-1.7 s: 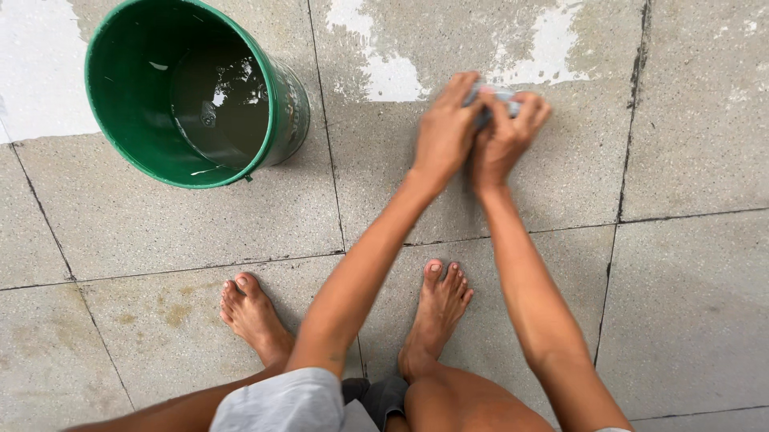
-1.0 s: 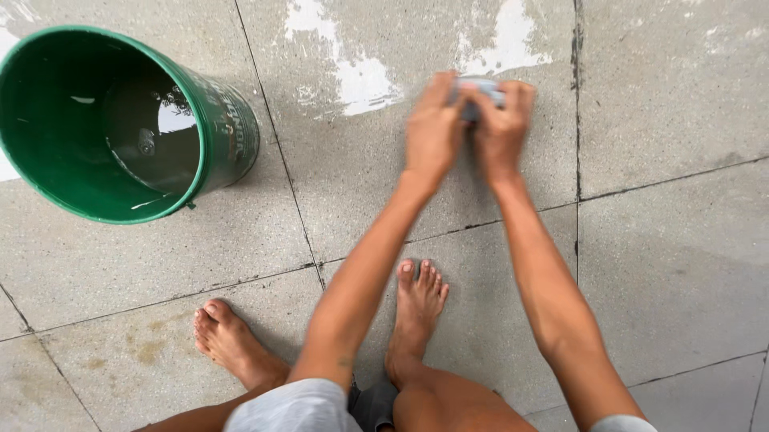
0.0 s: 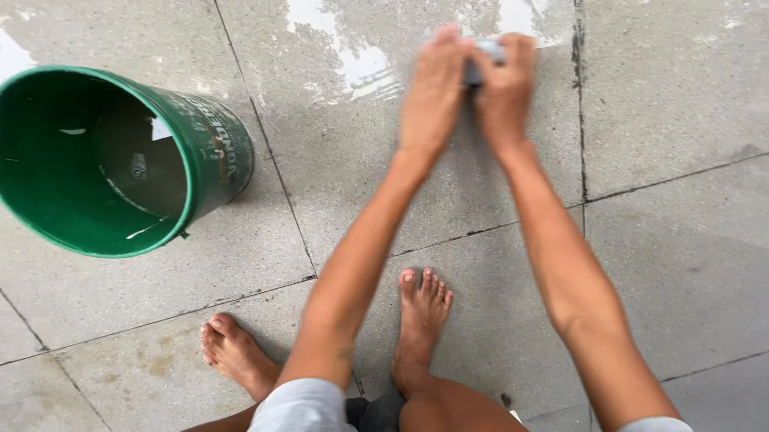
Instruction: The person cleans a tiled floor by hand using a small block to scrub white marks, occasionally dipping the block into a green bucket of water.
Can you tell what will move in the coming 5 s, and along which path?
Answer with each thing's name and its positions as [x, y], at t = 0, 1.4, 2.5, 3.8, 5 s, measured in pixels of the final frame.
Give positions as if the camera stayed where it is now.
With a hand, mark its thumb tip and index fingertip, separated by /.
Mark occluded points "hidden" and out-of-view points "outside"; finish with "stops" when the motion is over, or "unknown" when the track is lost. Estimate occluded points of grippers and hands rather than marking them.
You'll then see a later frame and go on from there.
light blue-grey scrubbing block: [482, 58] [399, 54] [312, 74] [341, 71] [507, 0]
left hand: [455, 85]/[468, 43] [403, 86]/[390, 38] [322, 106]/[306, 66] [337, 112]/[330, 69] [489, 32]/outside
right hand: [475, 60]/[468, 55] [417, 64]/[412, 57] [331, 75]/[326, 71] [360, 74]/[351, 72] [547, 26]/[545, 11]

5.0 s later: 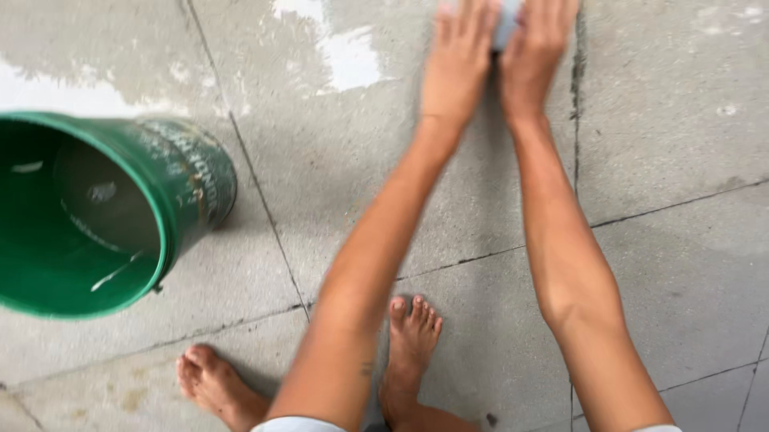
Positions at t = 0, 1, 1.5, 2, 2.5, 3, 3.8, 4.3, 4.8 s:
light blue-grey scrubbing block: [506, 22] outside [374, 60] [361, 78] [368, 71] [354, 61] outside outside outside
left hand: [485, 53]/[498, 2] [349, 28]/outside [344, 89]/[369, 29] [342, 23]/outside [325, 38]/[334, 7] [310, 11]/outside outside outside outside
right hand: [546, 51]/[544, 36] outside [392, 44]/[383, 46] [386, 82]/[369, 36] [403, 28]/outside [364, 87]/[380, 57] outside outside outside

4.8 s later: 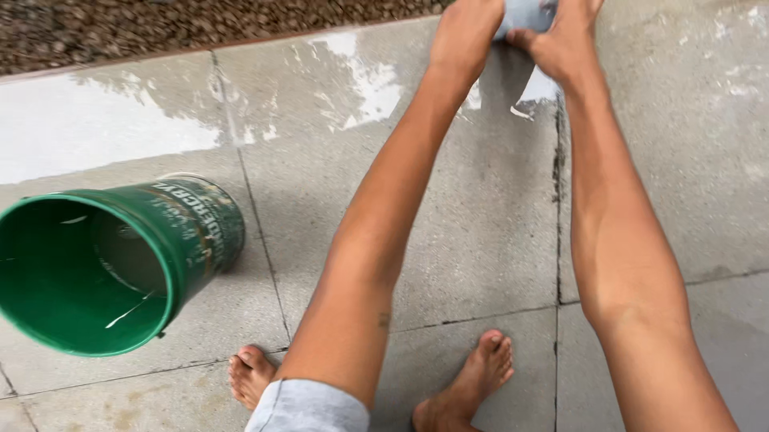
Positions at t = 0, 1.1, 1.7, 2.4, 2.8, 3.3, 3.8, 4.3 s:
light blue-grey scrubbing block: [525, 16] [574, 15] [506, 25] [399, 37] [331, 60] [544, 30] [283, 51] [329, 74]
left hand: [483, 28]/[494, 23] [539, 32]/[540, 29] [476, 41]/[472, 27] [373, 52]/[376, 49] [341, 89]/[313, 71] [528, 40]/[534, 22] [283, 89]/[251, 36] [329, 105]/[315, 71]
right hand: [494, 42]/outside [545, 48]/outside [484, 53]/[517, 3] [382, 62]/[408, 4] [327, 89]/[340, 39] [522, 54]/[562, 17] [294, 77]/[302, 32] [336, 89]/[346, 63]

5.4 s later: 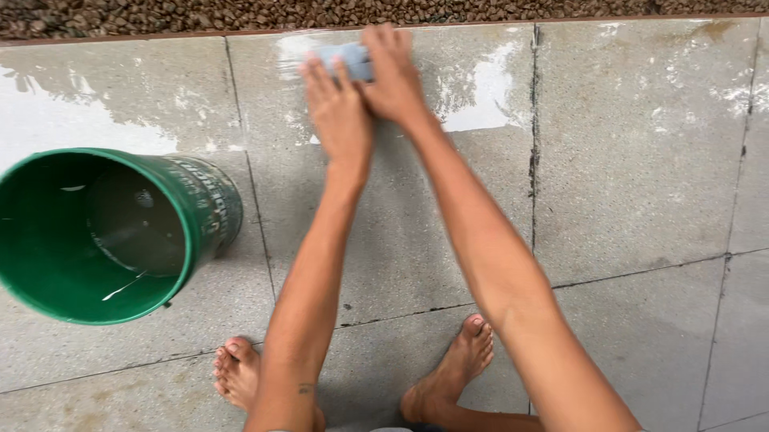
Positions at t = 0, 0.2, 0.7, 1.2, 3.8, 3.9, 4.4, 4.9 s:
light blue-grey scrubbing block: [344, 64] [465, 66] [341, 38] [302, 45] [399, 104] [458, 127] [243, 168] [485, 159]
left hand: [345, 104]/[340, 64] [461, 101]/[460, 79] [352, 70]/[330, 37] [320, 78]/[297, 47] [407, 159]/[389, 107] [462, 196]/[449, 130] [271, 187]/[244, 160] [487, 189]/[485, 155]
right hand: [352, 82]/[360, 58] [459, 80]/[479, 66] [328, 55]/[354, 19] [307, 65]/[318, 33] unknown

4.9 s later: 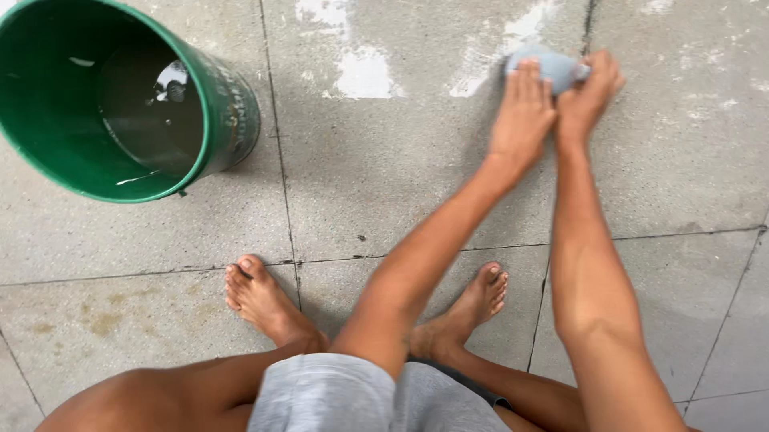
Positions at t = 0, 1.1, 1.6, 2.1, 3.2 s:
light blue-grey scrubbing block: [547, 70] [542, 80] [337, 100] [522, 115] [523, 114]
left hand: [543, 105]/[547, 65] [539, 114]/[545, 70] [348, 120]/[337, 92] [520, 160]/[531, 117] [517, 153]/[532, 113]
right hand: [575, 91]/[575, 64] [567, 100]/[568, 86] [386, 113]/[367, 102] [550, 133]/[556, 119] [551, 133]/[549, 128]

